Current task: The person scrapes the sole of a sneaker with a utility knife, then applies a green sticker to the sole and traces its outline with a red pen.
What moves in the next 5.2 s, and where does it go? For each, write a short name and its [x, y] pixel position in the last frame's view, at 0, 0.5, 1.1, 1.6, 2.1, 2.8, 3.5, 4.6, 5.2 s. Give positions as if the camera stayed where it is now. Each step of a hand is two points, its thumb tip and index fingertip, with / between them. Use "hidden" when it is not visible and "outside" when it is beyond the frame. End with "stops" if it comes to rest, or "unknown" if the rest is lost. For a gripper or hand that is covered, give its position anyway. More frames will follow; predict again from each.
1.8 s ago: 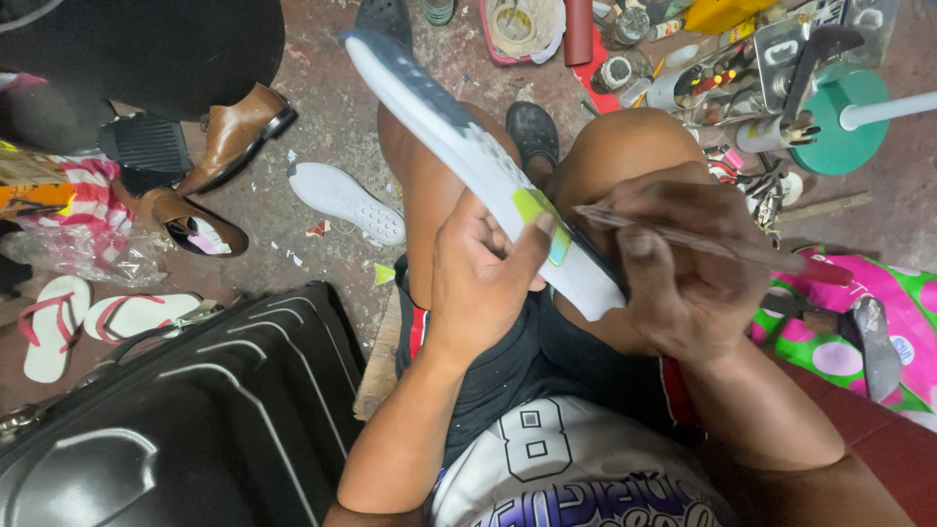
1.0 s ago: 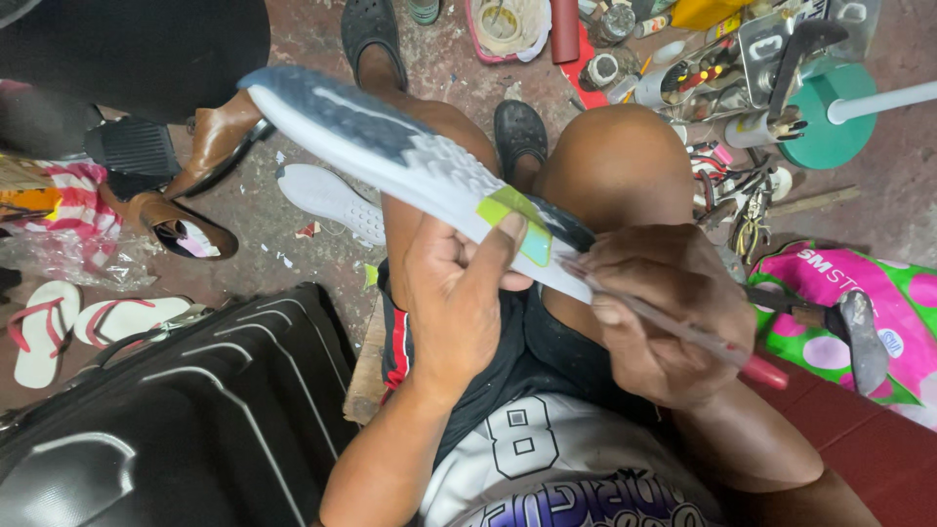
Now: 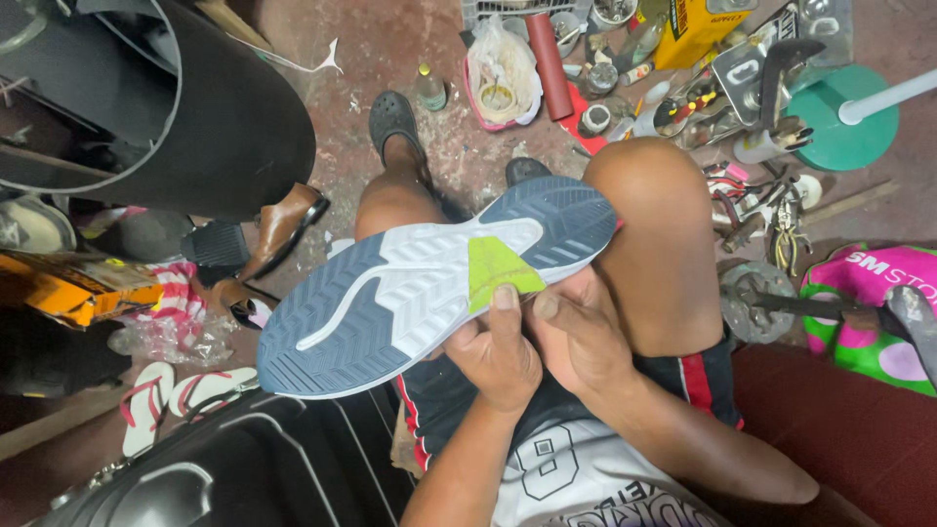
white sneaker sole with grey-blue tread: [439, 281] [500, 274] [535, 307] [535, 320] [521, 335] [531, 316] [543, 323] [494, 301] [489, 300]
lime green sticker patch: [501, 271] [517, 280] [539, 332] [547, 338] [516, 347] [539, 337] [558, 342] [505, 323] [502, 322]
clear pen with red cap: [616, 225] [640, 242] [631, 258] [595, 255] [611, 243] [601, 274] [624, 298] [613, 363] [597, 357]
left hand: [504, 291]/[497, 269] [527, 300]/[523, 275] [551, 347]/[493, 241] [548, 338]/[515, 253] [515, 336]/[503, 268] [529, 328]/[501, 249] [565, 335]/[501, 253] [497, 312]/[478, 247] [494, 309]/[476, 244]
right hand: [542, 305]/[517, 231] [547, 289]/[574, 207] [566, 327]/[615, 290] [558, 326]/[584, 286] [581, 291]/[597, 287] [542, 314]/[599, 308] [567, 321]/[618, 322] [559, 350]/[558, 328] [541, 341]/[544, 316]

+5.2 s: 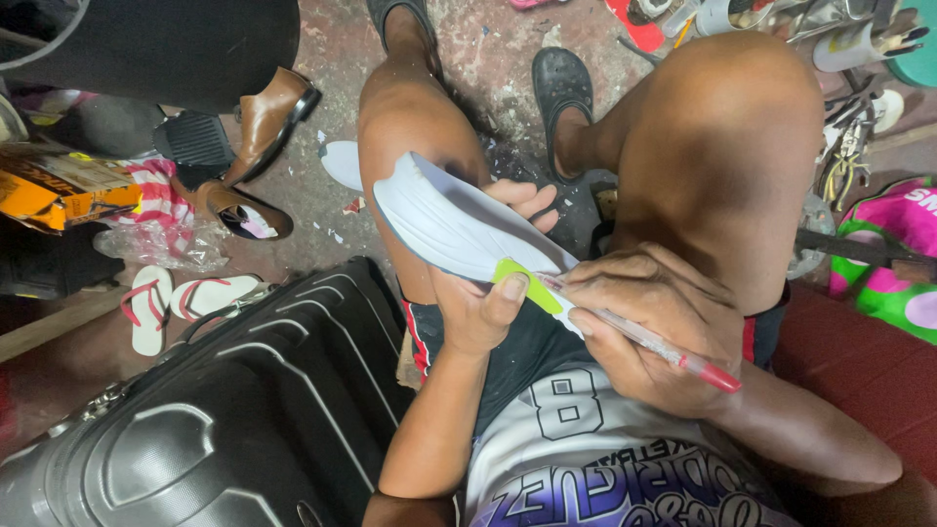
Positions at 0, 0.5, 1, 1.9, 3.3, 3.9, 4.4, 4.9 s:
lime green sticker patch: [527, 284] [533, 279] [535, 271] [529, 289] [537, 304] stops
clear pen with red cap: [644, 337] [647, 338] [663, 346] [633, 332] [652, 310] [651, 317] stops
left hand: [519, 272]/[498, 183] [523, 268]/[484, 180] [531, 258]/[461, 171] [515, 282]/[505, 188] [525, 298]/[520, 196] [529, 299]/[520, 196] [533, 298]/[523, 197] [523, 297]/[523, 194]
right hand: [575, 310]/[583, 285] [579, 303]/[587, 285] [596, 308]/[601, 298] [563, 305]/[573, 283] [580, 301]/[584, 275] [573, 307]/[580, 289] [581, 309]/[588, 282] [576, 309]/[587, 283]

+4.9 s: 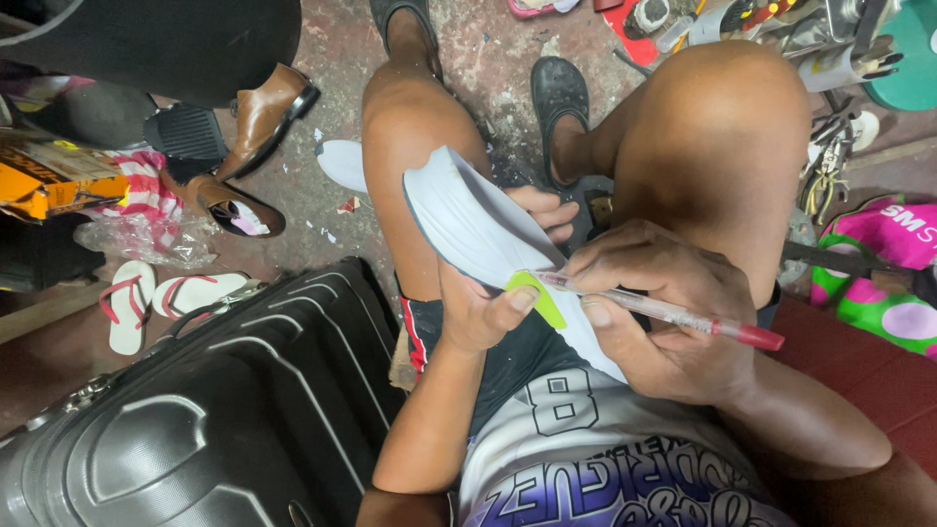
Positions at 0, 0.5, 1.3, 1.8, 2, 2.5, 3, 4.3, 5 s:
white sneaker sole with grey-blue tread: [518, 263] [515, 261] [520, 233] [514, 229] [522, 225] [526, 236] [527, 243] outside [365, 44]
lime green sticker patch: [537, 297] [539, 293] [529, 257] [508, 256] [496, 242] [491, 242] hidden hidden hidden
clear pen with red cap: [662, 310] [653, 330] [578, 271] [583, 268] [591, 250] [593, 251] [606, 260] hidden hidden
left hand: [529, 288]/[526, 189] [530, 286]/[517, 187] [527, 243]/[427, 141] [512, 234]/[440, 135] [505, 239]/[428, 132] [491, 246]/[452, 147] [441, 206]/[470, 171] [454, 100]/[411, 76] [390, 53]/[338, 37]
right hand: [583, 301]/[594, 275] [575, 305]/[580, 288] [585, 288]/[589, 283] [565, 285]/[584, 289] [573, 277]/[574, 279] [581, 280]/[577, 285] [593, 293]/[596, 297] outside [649, 158]/[640, 168]

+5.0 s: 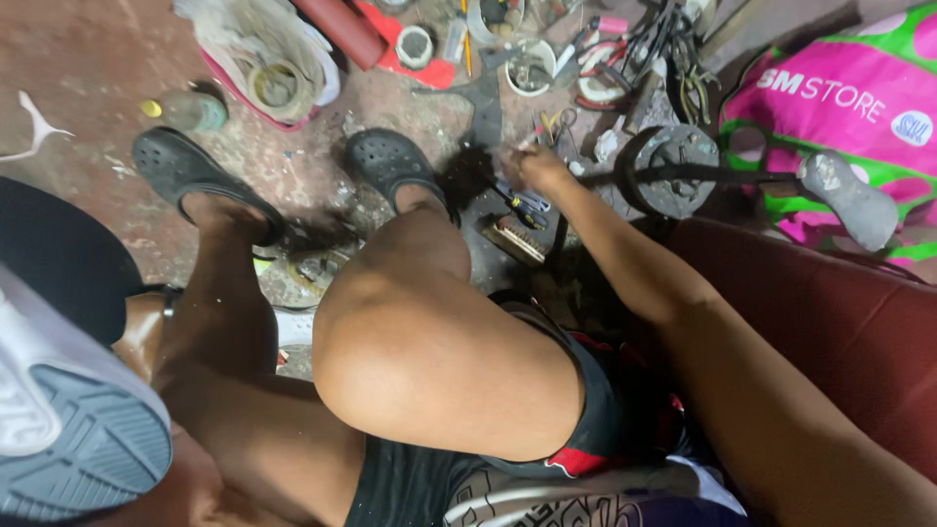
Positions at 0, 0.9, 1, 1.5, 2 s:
white sneaker sole with grey-blue tread: [59, 403] outside outside [67, 231] [98, 267]
left hand: [77, 411]/[37, 402] [210, 340]/[118, 353] [231, 344]/[145, 351] [262, 330]/[190, 338] [261, 391]/[190, 405]
right hand: [498, 148]/[499, 157] [509, 194]/[513, 178] [512, 199]/[519, 182] [505, 195]/[514, 191] [517, 168]/[523, 174]

